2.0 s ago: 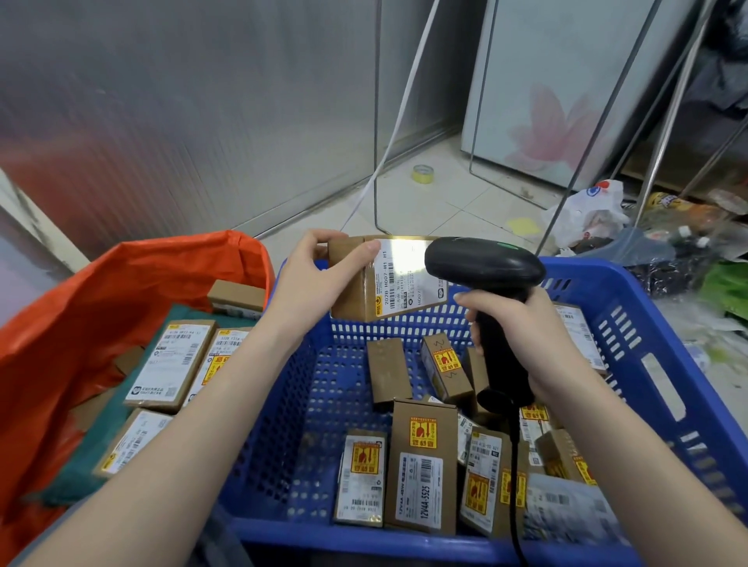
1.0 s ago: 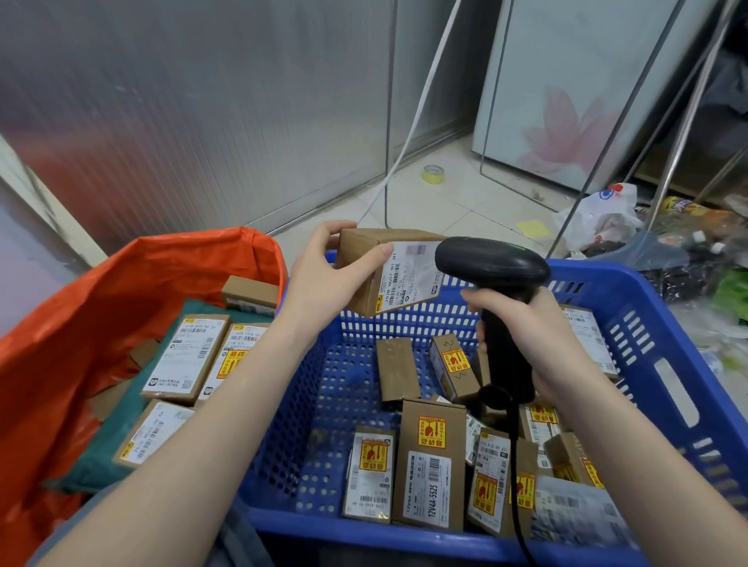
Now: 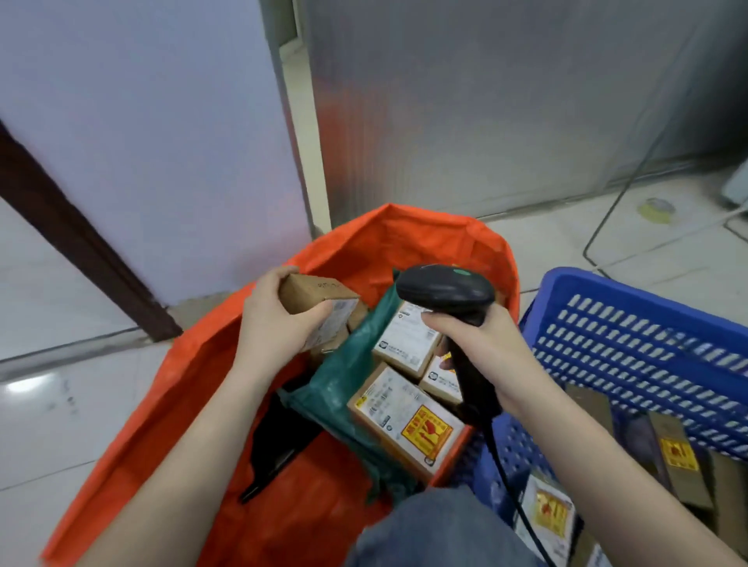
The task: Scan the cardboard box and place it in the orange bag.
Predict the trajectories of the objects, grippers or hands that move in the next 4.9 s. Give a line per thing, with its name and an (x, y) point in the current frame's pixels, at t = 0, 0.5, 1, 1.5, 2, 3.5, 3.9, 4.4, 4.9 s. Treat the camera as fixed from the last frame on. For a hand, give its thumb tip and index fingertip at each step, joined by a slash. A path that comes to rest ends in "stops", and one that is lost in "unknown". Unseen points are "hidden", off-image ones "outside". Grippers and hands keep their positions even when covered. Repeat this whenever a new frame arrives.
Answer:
black handheld barcode scanner: (458, 321) (424, 334) (686, 334) outside outside outside outside outside outside
small cardboard box with white label: (319, 309) (298, 349) (277, 390) stops
left hand: (329, 304)/(303, 269) (339, 308)/(315, 270) (518, 263)/(488, 207) outside outside outside outside outside outside
right hand: (420, 314)/(423, 302) (391, 326)/(397, 325) (619, 310)/(628, 322) outside outside outside outside outside outside

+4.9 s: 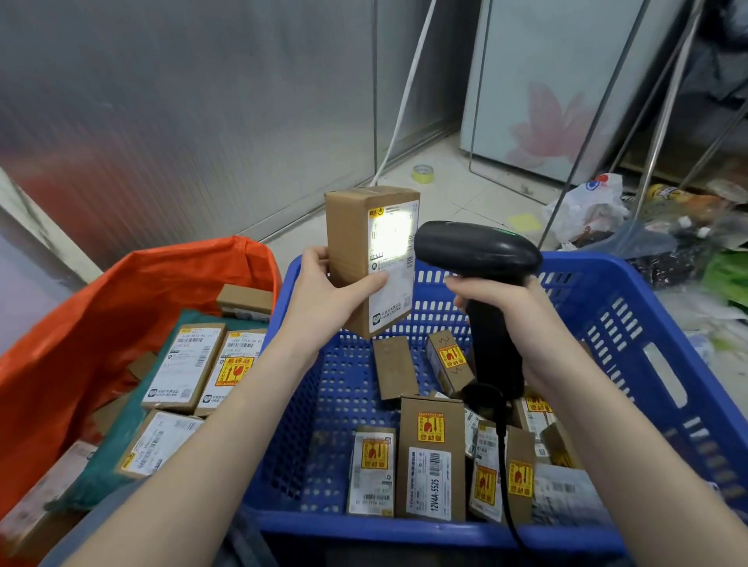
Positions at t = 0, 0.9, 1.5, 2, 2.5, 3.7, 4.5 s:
black handheld barcode scanner: (486, 290) (486, 288) (416, 283) (152, 312) (106, 367) (554, 274) (578, 358)
tall cardboard box with white label: (373, 260) (362, 261) (306, 242) (60, 322) (30, 398) (96, 410) (96, 410)
left hand: (383, 268)/(341, 243) (374, 271)/(335, 249) (312, 249)/(272, 222) (48, 326)/(1, 302) (25, 394)/outside (443, 272)/(414, 219) (523, 362)/(496, 338)
right hand: (447, 279)/(449, 281) (442, 285)/(454, 284) (372, 280)/(375, 253) (102, 317)/(103, 293) (66, 375)/(66, 353) (504, 266)/(508, 275) (553, 351)/(555, 348)

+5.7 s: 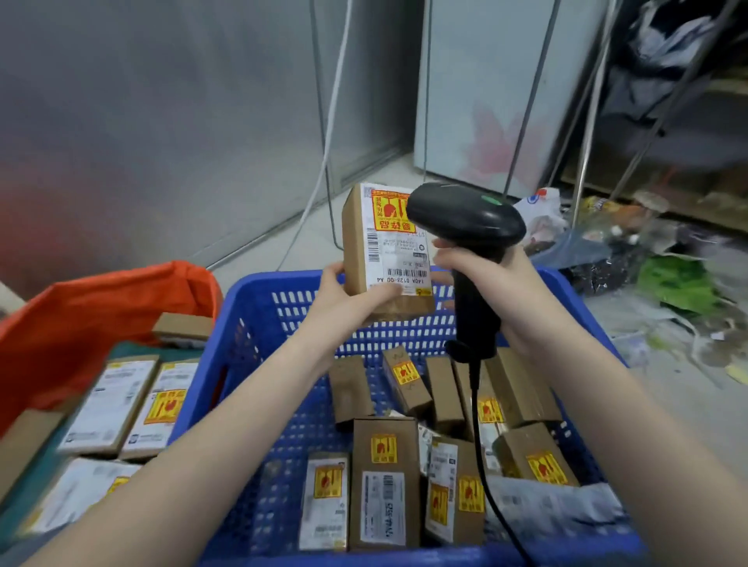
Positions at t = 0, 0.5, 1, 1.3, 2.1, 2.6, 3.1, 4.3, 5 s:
black handheld barcode scanner: (472, 251) (413, 302) (411, 300) (408, 307) (389, 295) (145, 321) outside (450, 331) (472, 388)
cardboard box with fragile sticker on its white label: (388, 251) (299, 246) (293, 236) (300, 241) (266, 232) outside outside hidden hidden
left hand: (401, 286)/(356, 260) (319, 280)/(281, 264) (306, 277)/(272, 256) (311, 283)/(276, 256) (268, 268)/(240, 246) outside outside (353, 329)/(351, 289) (397, 417)/(390, 383)
right hand: (429, 252)/(432, 239) (375, 296)/(384, 307) (379, 300)/(392, 313) (375, 307)/(387, 311) (350, 291)/(355, 280) (101, 324)/(112, 331) outside (413, 332)/(425, 345) (447, 383)/(456, 392)

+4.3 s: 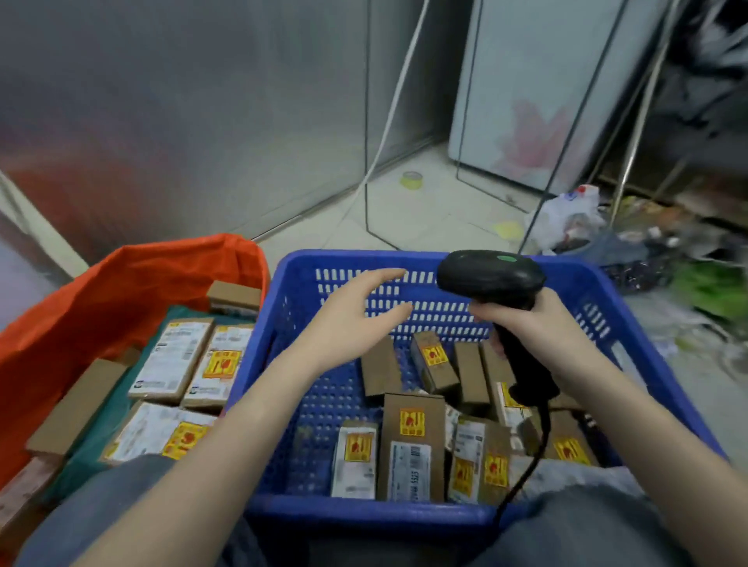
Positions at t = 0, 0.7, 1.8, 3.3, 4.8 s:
black handheld barcode scanner: (504, 306) (505, 369) (556, 252) (475, 273) (457, 303)
flat cardboard box labelled 12V4A-5525: (413, 449) (414, 445) (436, 265) (372, 212) (334, 224)
left hand: (409, 300)/(406, 264) (427, 392)/(419, 361) (400, 247)/(371, 247) (342, 237)/(311, 219) (323, 262)/(272, 246)
right hand: (467, 306)/(479, 318) (480, 363)/(489, 372) (511, 239)/(515, 246) (438, 263)/(442, 275) (414, 292)/(419, 293)

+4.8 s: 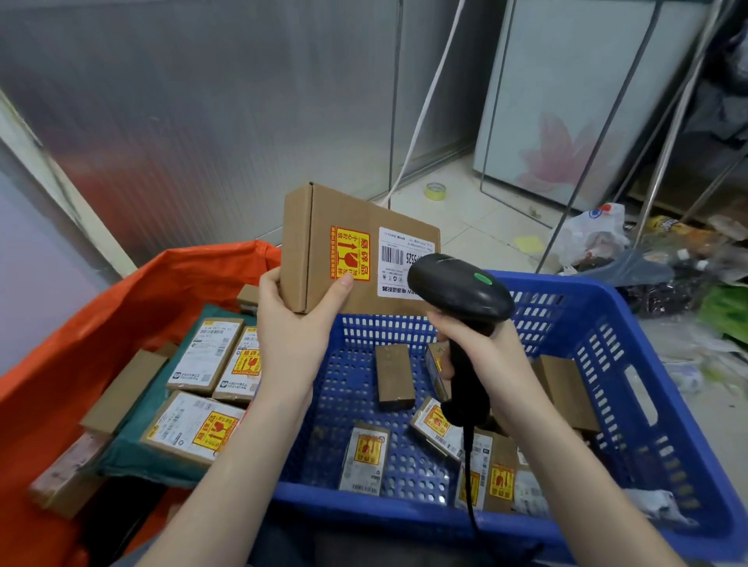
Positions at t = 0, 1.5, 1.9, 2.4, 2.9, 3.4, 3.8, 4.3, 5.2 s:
black handheld barcode scanner: (464, 323) (100, 414) (393, 342) (613, 393) (683, 439) (708, 415) (626, 351) (515, 320) (529, 348)
flat cardboard box labelled 12V4A-5525: (360, 251) (112, 557) stops
long grey plastic mailer: (549, 496) (549, 496) (549, 496) (549, 496) (597, 502) (577, 422) (522, 351) (451, 352) (399, 347)
left hand: (349, 280)/(306, 263) outside (236, 332)/(224, 279) (488, 379)/(477, 329) (565, 488)/(585, 442) (593, 412)/(568, 404) (502, 296)/(502, 291) (441, 302)/(448, 302) (403, 332)/(404, 312)
right hand: (426, 311)/(431, 311) (60, 423)/(63, 400) (358, 340)/(368, 332) (574, 388)/(581, 364) (642, 428)/(668, 434) (666, 400)/(674, 400) (584, 334)/(593, 312) (479, 319)/(500, 295) (496, 348)/(506, 348)

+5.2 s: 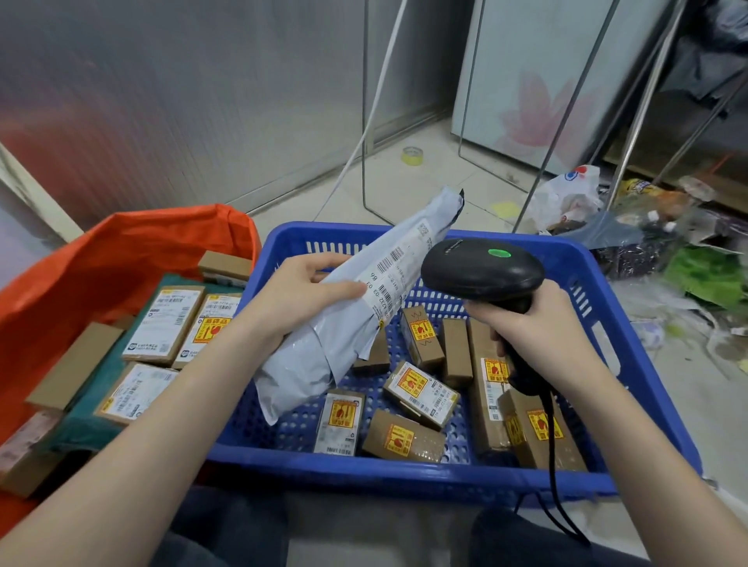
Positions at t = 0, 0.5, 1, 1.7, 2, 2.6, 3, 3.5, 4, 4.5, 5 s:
black handheld barcode scanner: (498, 298) (486, 301) (474, 304) (482, 303) (488, 300) (461, 281) (351, 262) (223, 312) (299, 305) (495, 315) (570, 371)
long grey plastic mailer: (360, 302) (357, 301) (359, 301) (343, 300) (343, 301) (337, 287) (260, 216) (158, 357) (188, 362) (194, 354) (194, 354)
left hand: (366, 287)/(369, 267) (366, 288)/(367, 264) (367, 289)/(368, 264) (349, 285)/(347, 264) (351, 287)/(348, 267) (338, 267)/(333, 245) (233, 218)/(226, 195) (106, 346)/(95, 329) (185, 308)/(157, 285) (376, 294)/(363, 260) (463, 388)/(447, 357)
right hand: (463, 300)/(474, 299) (456, 304)/(462, 307) (447, 306)/(451, 312) (453, 306)/(461, 312) (457, 299)/(465, 308) (427, 279)/(439, 282) (321, 268)/(330, 256) (200, 318)/(202, 309) (277, 309)/(285, 312) (463, 318)/(469, 316) (543, 366)/(546, 367)

